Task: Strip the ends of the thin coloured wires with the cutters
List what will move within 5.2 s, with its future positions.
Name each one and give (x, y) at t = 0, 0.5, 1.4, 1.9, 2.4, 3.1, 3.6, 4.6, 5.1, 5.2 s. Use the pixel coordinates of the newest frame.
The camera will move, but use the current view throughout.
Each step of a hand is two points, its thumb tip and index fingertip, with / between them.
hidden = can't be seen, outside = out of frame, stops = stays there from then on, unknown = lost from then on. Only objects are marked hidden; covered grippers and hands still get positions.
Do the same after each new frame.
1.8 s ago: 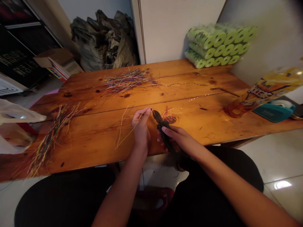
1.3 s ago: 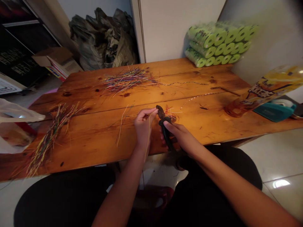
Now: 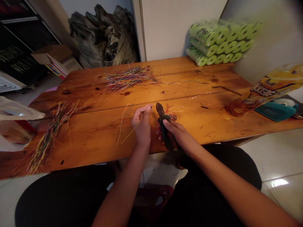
dark-handled wire cutters: (165, 123) (166, 124) (169, 119) (179, 109) (181, 109) (166, 122) (166, 122) (165, 121) stops
thin yellow wire: (134, 128) (142, 130) (131, 121) (138, 121) (131, 114) (134, 113) stops
left hand: (150, 107)/(151, 106) (152, 108)/(153, 108) (150, 107)/(149, 106) (160, 110)/(162, 108) (147, 107)/(148, 105) (150, 107)/(153, 106) stops
right hand: (163, 119)/(161, 128) (164, 119)/(162, 131) (170, 113)/(162, 123) (179, 108)/(166, 109) (179, 108)/(170, 114) (167, 119)/(165, 130) (166, 118)/(163, 129) (165, 117)/(163, 130) (165, 116)/(161, 128) (164, 116)/(160, 127)

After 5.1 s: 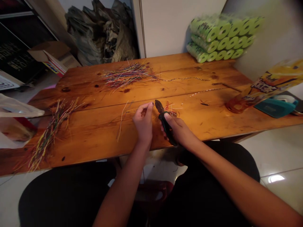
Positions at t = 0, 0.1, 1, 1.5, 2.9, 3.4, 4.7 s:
dark-handled wire cutters: (165, 119) (164, 118) (174, 109) (178, 106) (176, 108) (177, 109) (166, 119)
thin yellow wire: (134, 110) (133, 110) (136, 113) (141, 112) (142, 114) (132, 112) (136, 113)
left hand: (151, 104)/(153, 105) (151, 104)/(153, 104) (150, 103)/(152, 106) (155, 105)/(157, 107) (158, 107)/(159, 105) (148, 104)/(149, 104) (153, 104)/(155, 104)
right hand: (165, 113)/(161, 124) (164, 113)/(160, 124) (171, 111)/(163, 112) (177, 109)/(169, 102) (173, 117)/(165, 107) (173, 110)/(168, 110) (163, 116)/(164, 125)

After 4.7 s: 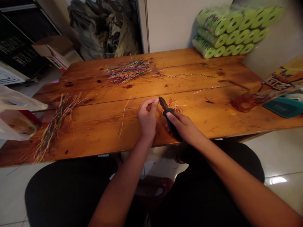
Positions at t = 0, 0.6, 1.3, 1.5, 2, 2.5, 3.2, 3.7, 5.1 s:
dark-handled wire cutters: (169, 115) (168, 116) (177, 108) (181, 108) (190, 98) (204, 94) (200, 96) (200, 97) (198, 99)
left hand: (156, 100)/(158, 100) (157, 100)/(158, 102) (154, 100)/(155, 100) (154, 100)/(155, 100) (158, 101)/(159, 101) (159, 101)/(160, 96) (127, 111)/(125, 113) unknown
right hand: (166, 112)/(167, 122) (166, 113)/(167, 125) (177, 101)/(171, 112) (181, 100)/(174, 109) (190, 94)/(182, 101) (211, 86)/(197, 93) (203, 88)/(193, 94) (203, 88)/(193, 96) (200, 91)/(190, 97)

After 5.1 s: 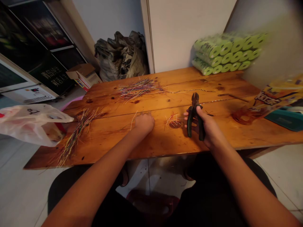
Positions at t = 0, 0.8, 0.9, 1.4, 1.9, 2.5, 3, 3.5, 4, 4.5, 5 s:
dark-handled wire cutters: (195, 113) (194, 113) (194, 114) (194, 114) (178, 121) (174, 123) (172, 126) (172, 125) (169, 124) (176, 122) (182, 115)
thin yellow wire: (144, 121) hidden hidden hidden (152, 110) (154, 110) (154, 111) (155, 110) (154, 111) (154, 111) (158, 114)
left hand: (154, 117)/(149, 117) (147, 162)/(154, 150) (144, 158)/(154, 153) (149, 159)/(157, 158) (158, 108)/(157, 111) (158, 111)/(159, 114) (158, 111)/(158, 114) (160, 112)/(159, 114) (160, 110)/(160, 113) (159, 111)/(159, 111) (164, 116)/(162, 109)
right hand: (196, 106)/(188, 112) (195, 108)/(187, 113) (196, 108)/(188, 113) (196, 107)/(188, 114) (174, 121)/(172, 124) (170, 122)/(172, 130) (168, 125)/(170, 133) (167, 124)/(169, 133) (165, 122)/(167, 131) (174, 117)/(168, 122) (180, 116)/(170, 113)

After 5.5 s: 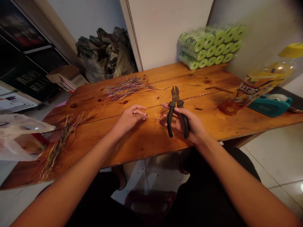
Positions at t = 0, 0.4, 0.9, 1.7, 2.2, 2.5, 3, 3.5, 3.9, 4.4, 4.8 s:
dark-handled wire cutters: (177, 108) (163, 121) (164, 121) (163, 124) (165, 123) (171, 115) (174, 113) (177, 113) (186, 107) (172, 110) (181, 105)
thin yellow wire: (142, 115) (141, 110) (143, 110) (138, 113) (137, 112) (139, 115) (140, 120) (139, 122) (135, 121) (140, 123) (139, 126)
left hand: (147, 114)/(145, 109) (145, 109)/(142, 103) (149, 109)/(146, 104) (139, 115)/(135, 108) (138, 113)/(133, 107) (141, 116)/(137, 109) (141, 120)/(138, 114) (141, 122)/(138, 117) (136, 121)/(133, 116) (141, 123)/(138, 118) (141, 126)/(135, 116)
right hand: (173, 109)/(164, 106) (159, 120)/(161, 130) (159, 119)/(162, 129) (157, 119)/(159, 129) (163, 118)/(159, 125) (169, 113)/(160, 111) (171, 114)/(166, 107) (173, 112)/(167, 108) (179, 105)/(177, 102) (161, 117)/(164, 113) (168, 110)/(174, 108)

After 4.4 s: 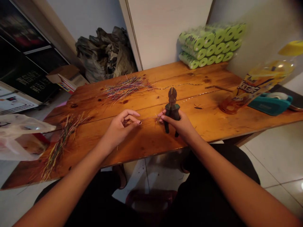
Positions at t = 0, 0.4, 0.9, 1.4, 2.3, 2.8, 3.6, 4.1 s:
dark-handled wire cutters: (172, 109) (181, 104) (179, 108) (159, 129) (157, 130) (165, 126) stops
thin yellow wire: (140, 122) (139, 125) (138, 120) (140, 118) (143, 116) (145, 112) (153, 114) (153, 114)
left hand: (141, 122)/(138, 117) (141, 125)/(135, 115) (139, 120)/(132, 111) (142, 117)/(135, 108) (143, 115)/(145, 117) (145, 112)/(146, 109) (156, 113)/(158, 114) (157, 113)/(157, 112)
right hand: (160, 116)/(164, 112) (168, 109)/(174, 107) (171, 107)/(171, 111) (152, 128)/(156, 138) (149, 128)/(154, 138) (161, 119)/(157, 130) (162, 122)/(162, 134) (161, 121)/(163, 131)

